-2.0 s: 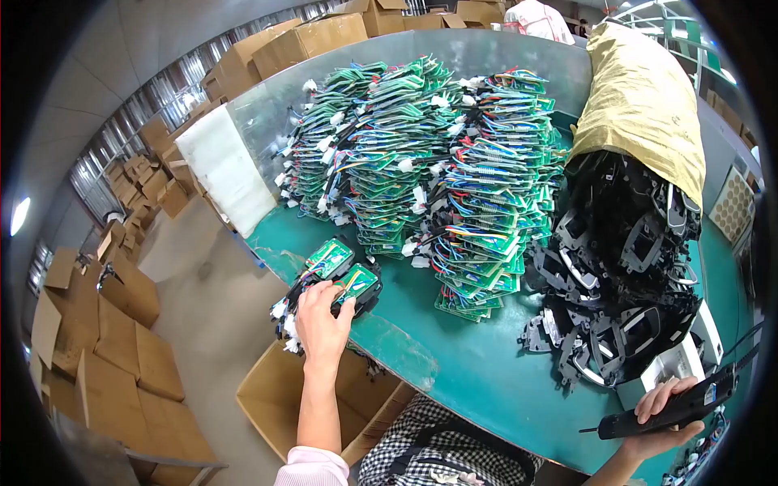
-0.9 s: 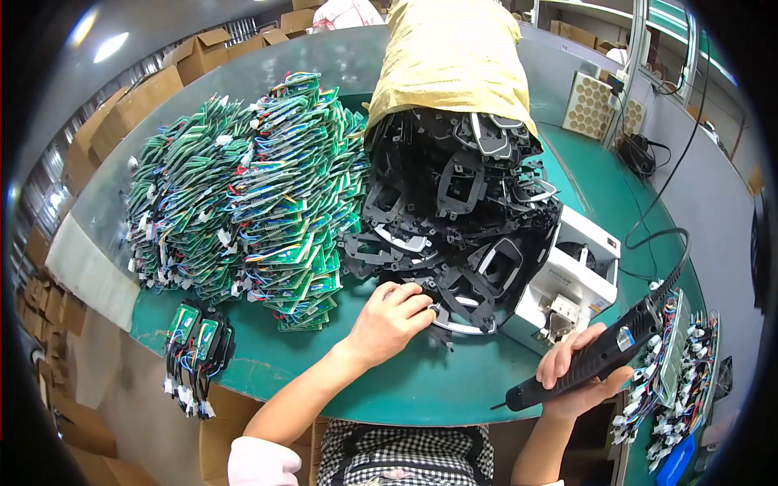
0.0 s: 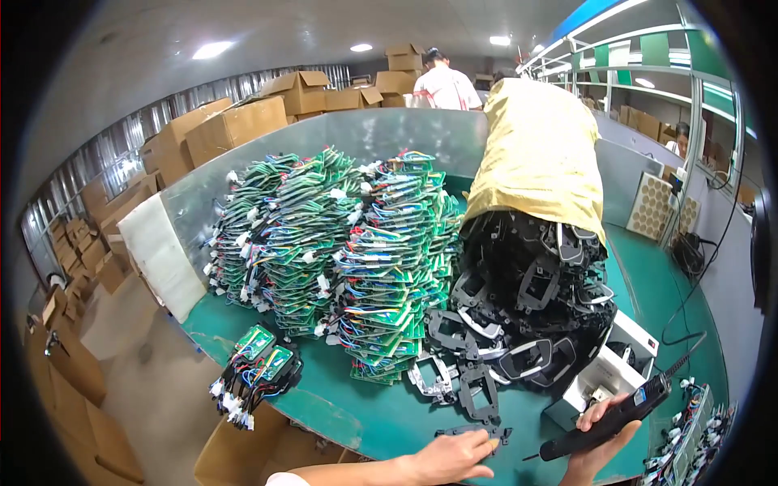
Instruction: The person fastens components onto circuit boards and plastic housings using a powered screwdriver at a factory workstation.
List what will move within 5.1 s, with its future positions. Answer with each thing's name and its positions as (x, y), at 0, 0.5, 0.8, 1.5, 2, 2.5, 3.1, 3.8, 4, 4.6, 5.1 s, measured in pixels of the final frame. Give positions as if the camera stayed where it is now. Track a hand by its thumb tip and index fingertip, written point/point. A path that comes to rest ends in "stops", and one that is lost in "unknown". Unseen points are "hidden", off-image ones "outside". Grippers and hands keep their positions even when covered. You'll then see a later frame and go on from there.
black electric screwdriver: (610, 422) (629, 428) (646, 427) (682, 376) (649, 382) (586, 383) (568, 384) (651, 370) (610, 410) (658, 372) (597, 421)
black plastic bracket: (474, 435) (490, 459) stops
green wired circuit board: hidden hidden (363, 176) (408, 420) (436, 433) (479, 439) (479, 438) (493, 448) stops
left hand: (486, 476)/(495, 444) (377, 247)/(388, 231) (354, 189)/(360, 175) (400, 443)/(395, 419) (411, 454)/(418, 432) (459, 455)/(468, 437) (458, 455)/(468, 437) (469, 465)/(474, 447) stops
right hand: (641, 421)/(618, 398) (657, 435)/(641, 403) (665, 441)/(646, 409) (698, 398)/(679, 354) (680, 397)/(644, 364) (601, 404)/(569, 369) (577, 409)/(541, 379) (667, 388)/(637, 356) (635, 436)/(596, 395) (690, 383)/(654, 349) (619, 447)/(584, 407)

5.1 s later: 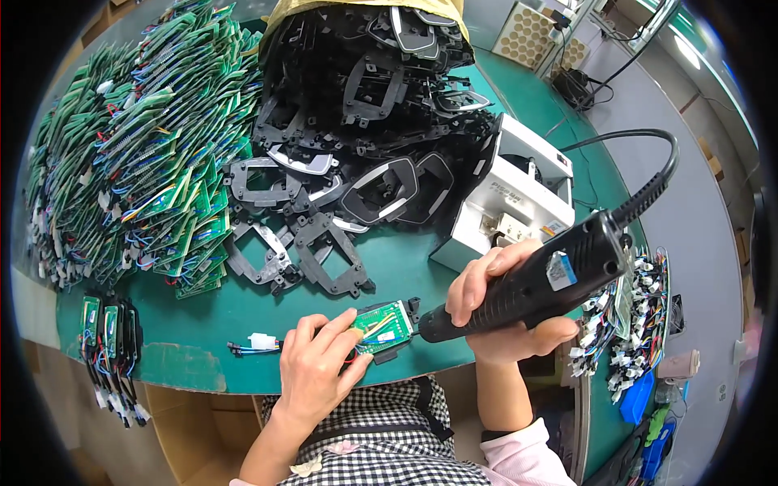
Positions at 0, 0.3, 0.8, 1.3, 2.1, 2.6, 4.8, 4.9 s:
black electric screwdriver: (530, 287) (510, 305) (630, 204) (482, 318) (394, 396) (604, 203) (538, 277) (537, 277)
black plastic bracket: (387, 339) (387, 339) (387, 339) (387, 339) (387, 339) (387, 339) (115, 325) (116, 325)
green wired circuit board: (381, 328) (380, 325) (382, 330) (374, 327) (377, 329) (379, 330) (107, 323) (108, 324)
left hand: (364, 359)/(355, 337) (365, 355)/(356, 332) (359, 367)/(358, 336) (356, 342)/(358, 331) (350, 349)/(348, 336) (363, 362)/(355, 337) (117, 349)/(104, 347) (118, 349)/(106, 348)
right hand: (585, 337)/(496, 260) (547, 371)/(445, 298) (669, 258)/(593, 170) (555, 394)/(434, 291) (334, 409)/(340, 379) (658, 242)/(569, 180) (601, 279)/(542, 237) (601, 279)/(542, 238)

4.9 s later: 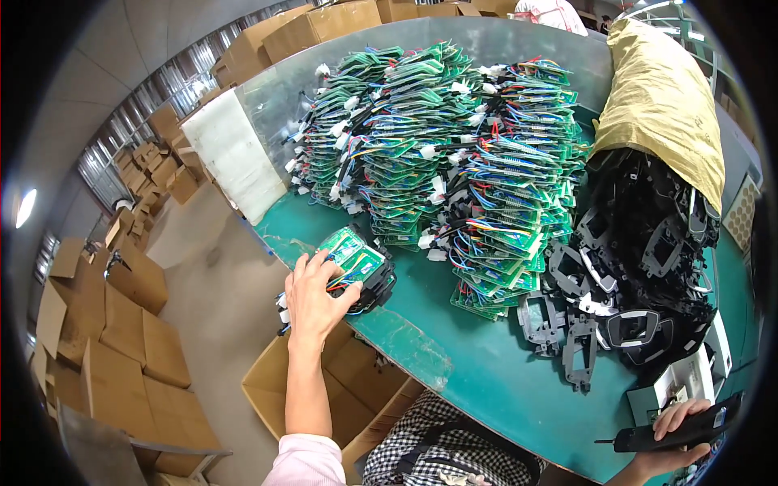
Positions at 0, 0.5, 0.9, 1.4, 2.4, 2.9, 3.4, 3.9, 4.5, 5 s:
black electric screwdriver: (677, 431) (678, 438) (680, 450) (676, 452) (685, 463) hidden hidden (690, 408) (673, 392) (670, 388)
black plastic bracket: (580, 352) (580, 352) (580, 352) (544, 399) (563, 420) stops
green wired circuit board: hidden hidden hidden hidden (521, 141) (487, 356) (469, 366) (552, 421) (553, 419) (559, 419)
left hand: (352, 288)/(337, 277) (350, 285)/(329, 271) (455, 306)/(454, 283) (559, 420)/(579, 408) (502, 126)/(504, 121) (463, 379)/(471, 371) (451, 399)/(452, 375) (516, 437)/(550, 406) (521, 433)/(551, 403) (524, 433)/(555, 400)

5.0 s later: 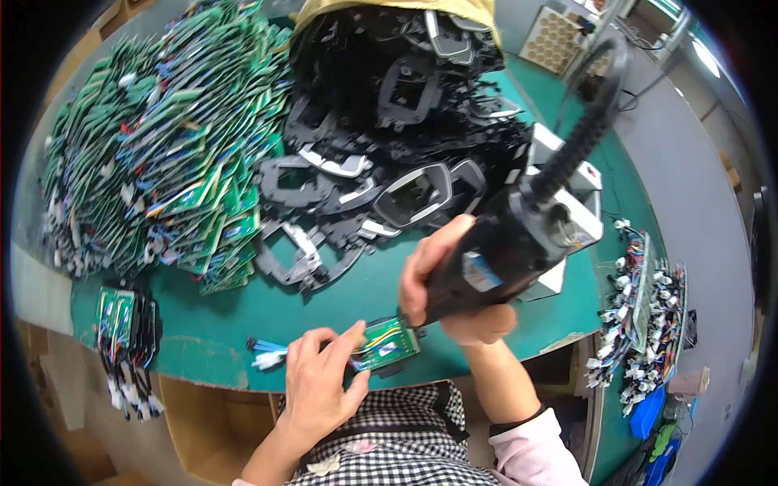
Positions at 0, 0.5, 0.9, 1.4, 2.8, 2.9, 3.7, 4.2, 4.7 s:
black electric screwdriver: (486, 261) (633, 208) (556, 294) (529, 297) (461, 363) (449, 382) (487, 310) (599, 235) (465, 262)
green wired circuit board: (385, 343) (400, 332) (398, 332) (398, 331) (390, 325) (391, 322) (388, 345) (402, 333) (406, 341)
left hand: (361, 377)/(362, 329) (373, 369)/(375, 338) (375, 365)/(372, 335) (374, 361)/(370, 335) (370, 341)/(373, 331) (370, 340)/(374, 330) (369, 360)/(370, 338) (383, 362)/(384, 346) (386, 366)/(390, 351)
right hand: (514, 316)/(419, 256) (678, 246)/(601, 182) (610, 342)/(526, 267) (544, 353)/(443, 295) (445, 431)/(406, 338) (400, 400)/(390, 362) (499, 364)/(420, 288) (665, 281)/(570, 211) (517, 334)/(409, 245)

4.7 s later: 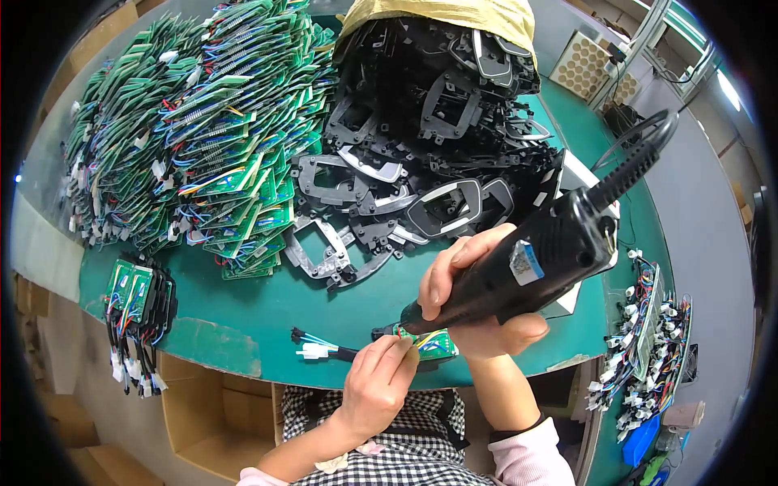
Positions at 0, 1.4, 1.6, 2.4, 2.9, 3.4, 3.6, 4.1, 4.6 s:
black electric screwdriver: (511, 270) (491, 266) (488, 268) (599, 314) (590, 321) (582, 318) (583, 318) (599, 321) (603, 330)
black plastic bracket: (419, 345) (419, 345) (419, 345) (358, 360) (115, 275) (123, 282) (125, 279) hidden hidden
green wired circuit board: (428, 344) (428, 347) (426, 348) (363, 347) (108, 273) (117, 281) stops
left hand: (405, 367)/(411, 352) (410, 372)/(412, 354) (409, 375)/(412, 356) (347, 377)/(336, 367) (116, 299)/(102, 279) (121, 302)/(112, 288) (122, 300)/(111, 284) (127, 292)/(114, 270) (315, 252)/(319, 246)
right hand: (553, 337)/(455, 249) (528, 346)/(432, 263) (514, 322)/(420, 272) (665, 336)/(624, 267) (661, 349)/(609, 274) (650, 343)/(594, 278) (639, 335)/(591, 283) (651, 340)/(602, 294) (650, 346)/(605, 305)

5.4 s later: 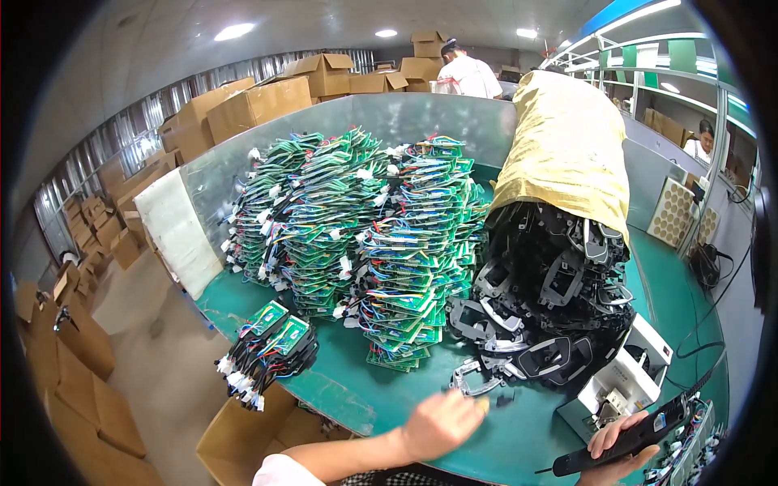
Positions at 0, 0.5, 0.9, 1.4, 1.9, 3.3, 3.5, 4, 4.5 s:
black electric screwdriver: (624, 443) (630, 447) (632, 447) (687, 407) (673, 375) (574, 374) (566, 374) (647, 384) (627, 413)
black plastic bracket: (486, 407) (481, 431) stops
green wired circuit board: hidden (405, 229) (404, 215) (413, 405) (394, 410) (482, 429) (481, 428) (497, 439) (500, 437)
left hand: (472, 414)/(480, 404) (382, 237)/(381, 228) (357, 212)/(360, 201) (368, 423)/(363, 394) (378, 419)/(382, 380) (460, 450)/(469, 414) (459, 449)/(469, 413) (465, 456)/(484, 417) (472, 454)/(490, 414)
right hand: (657, 456)/(629, 420) (663, 459)/(638, 421) (664, 452)/(642, 422) (708, 421)/(695, 370) (698, 393)/(669, 354) (584, 395)/(559, 356) (578, 394)/(547, 362) (635, 411)/(616, 363) (655, 436)/(617, 395)

